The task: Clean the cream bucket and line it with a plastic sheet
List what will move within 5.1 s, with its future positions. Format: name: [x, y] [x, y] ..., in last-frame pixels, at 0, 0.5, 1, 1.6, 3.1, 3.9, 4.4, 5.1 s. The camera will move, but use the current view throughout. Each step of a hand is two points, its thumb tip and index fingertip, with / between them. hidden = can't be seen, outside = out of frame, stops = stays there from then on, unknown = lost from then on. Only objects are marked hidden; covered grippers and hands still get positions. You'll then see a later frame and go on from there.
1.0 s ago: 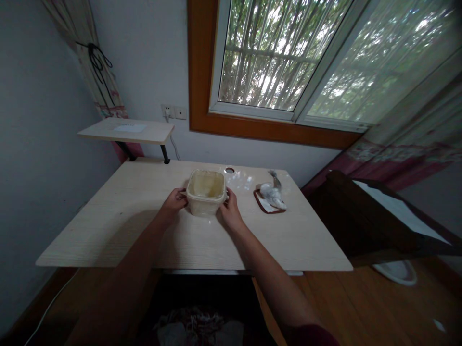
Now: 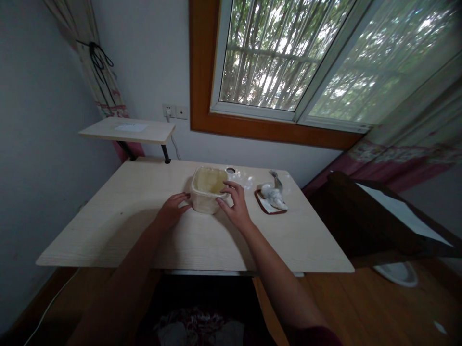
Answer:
left hand: [191, 205]/[191, 197] [192, 208]/[199, 200] [184, 202]/[189, 201] [192, 194]/[198, 188] [184, 196]/[193, 189] [187, 200]/[184, 190] [188, 206]/[194, 200] [192, 209]/[199, 203]
right hand: [218, 200]/[220, 193] [223, 195]/[225, 190] [227, 194]/[227, 189] [230, 193]/[225, 184] [225, 186]/[217, 172] [213, 211]/[208, 200] [214, 209]/[208, 202] [209, 210]/[203, 201]

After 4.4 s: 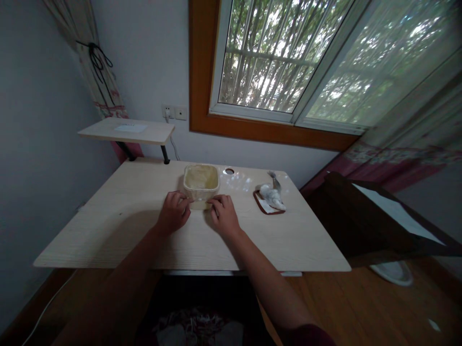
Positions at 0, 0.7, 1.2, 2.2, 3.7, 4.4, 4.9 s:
cream square bucket: [201, 186] [201, 186] [201, 186] [199, 182] [204, 189] [207, 192] [205, 194]
left hand: [187, 207]/[193, 201] [192, 209]/[198, 204] [189, 210]/[197, 203] [193, 196]/[181, 178] unknown
right hand: [213, 209]/[207, 202] [209, 211]/[203, 201] [212, 210]/[205, 201] [216, 207]/[211, 204] [201, 197]/[196, 190] [213, 205]/[224, 177] [231, 194]/[228, 181]

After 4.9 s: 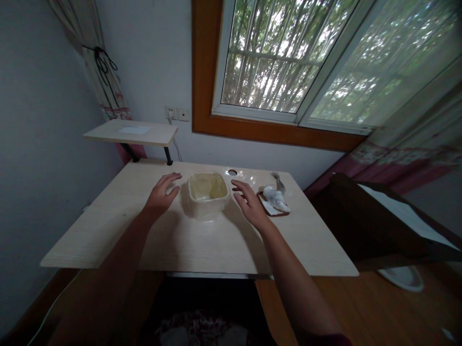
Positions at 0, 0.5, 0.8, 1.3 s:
left hand: [179, 189]/[182, 177] [205, 205]/[205, 200] [198, 209]/[196, 204] [188, 195]/[192, 193]
right hand: [234, 196]/[231, 183] [219, 202]/[219, 198] [219, 207]/[220, 201] [218, 208]/[219, 204]

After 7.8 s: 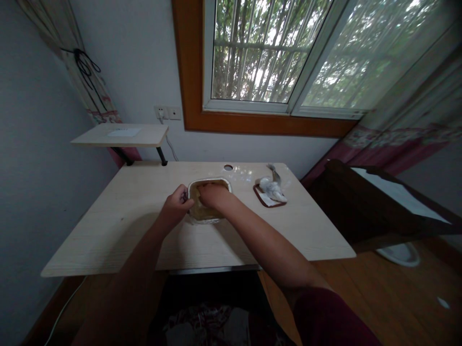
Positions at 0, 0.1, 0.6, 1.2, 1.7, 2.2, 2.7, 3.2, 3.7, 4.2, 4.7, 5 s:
cream square bucket: [208, 202] [207, 200] [198, 191] [197, 191] [198, 191] [198, 191] [198, 191] [198, 191] [198, 191] [198, 185] stops
clear plastic liner: [206, 202] [206, 200] [198, 190] [197, 189] [197, 188] [197, 188] [197, 188] [197, 188] [197, 188] [198, 182] stops
brown square rim ring: [269, 196] [269, 196] [269, 196] [269, 196] [253, 193] [247, 198] [247, 198] [247, 198] [247, 196] [244, 196] [234, 197] [235, 197]
tied bag of white tissues: [272, 189] [272, 189] [272, 189] [269, 187] [254, 189] [246, 182] [271, 188] [266, 187] [270, 187] stops
left hand: [192, 201]/[186, 199] [190, 199]/[185, 198] [182, 190]/[176, 190] [178, 180]/[175, 187] [169, 191]/[169, 198] unknown
right hand: [203, 196]/[201, 194] [202, 199]/[200, 199] [220, 192]/[214, 190] [266, 197]/[272, 185] [257, 199]/[259, 188] [252, 196]/[255, 185] [275, 196]/[279, 185] [266, 198]/[265, 188] [252, 206]/[246, 202] [255, 204]/[251, 201] [257, 207]/[251, 196] [249, 210]/[245, 203]

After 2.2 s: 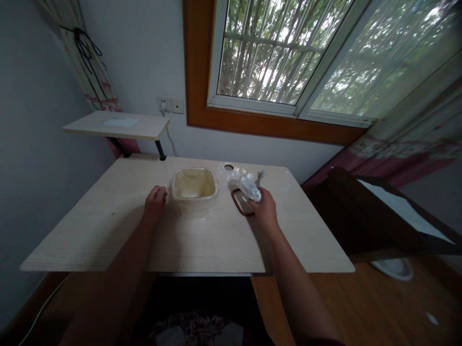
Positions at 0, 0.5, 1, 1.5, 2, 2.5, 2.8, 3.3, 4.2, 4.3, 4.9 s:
brown square rim ring: [245, 202] [245, 202] [245, 202] [246, 200] [243, 200] [233, 199] [233, 199] [233, 199] [235, 209] [235, 208] [240, 205]
tied bag of white tissues: [247, 185] [273, 193] [269, 194] [273, 194] stops
right hand: [251, 199]/[256, 188] [275, 202]/[281, 191] [266, 203]/[266, 193] [251, 210]/[245, 205] [254, 208]/[250, 205] [256, 212]/[250, 200] [247, 215]/[243, 207] [246, 214]/[239, 210] [249, 209]/[247, 200] [249, 209]/[248, 200] [251, 210]/[253, 200]

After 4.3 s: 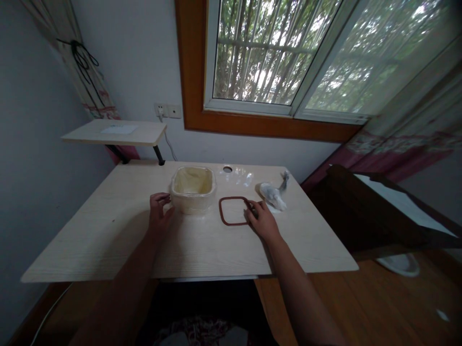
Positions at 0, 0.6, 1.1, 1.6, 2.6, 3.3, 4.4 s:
brown square rim ring: [235, 210] [240, 207] [236, 181] [200, 180] [198, 181] [200, 181] [200, 184]
left hand: [175, 207]/[166, 196] [168, 204]/[167, 191] [177, 209]/[178, 197] [175, 196]/[176, 181] [185, 179]/[190, 167] [182, 177]/[187, 166] [182, 180]/[188, 170]
right hand: [249, 211]/[248, 201] [251, 211]/[252, 201] [250, 188]/[254, 173] [216, 179]/[215, 163] [202, 184]/[204, 165] [213, 181]/[204, 164] [217, 182]/[206, 168]

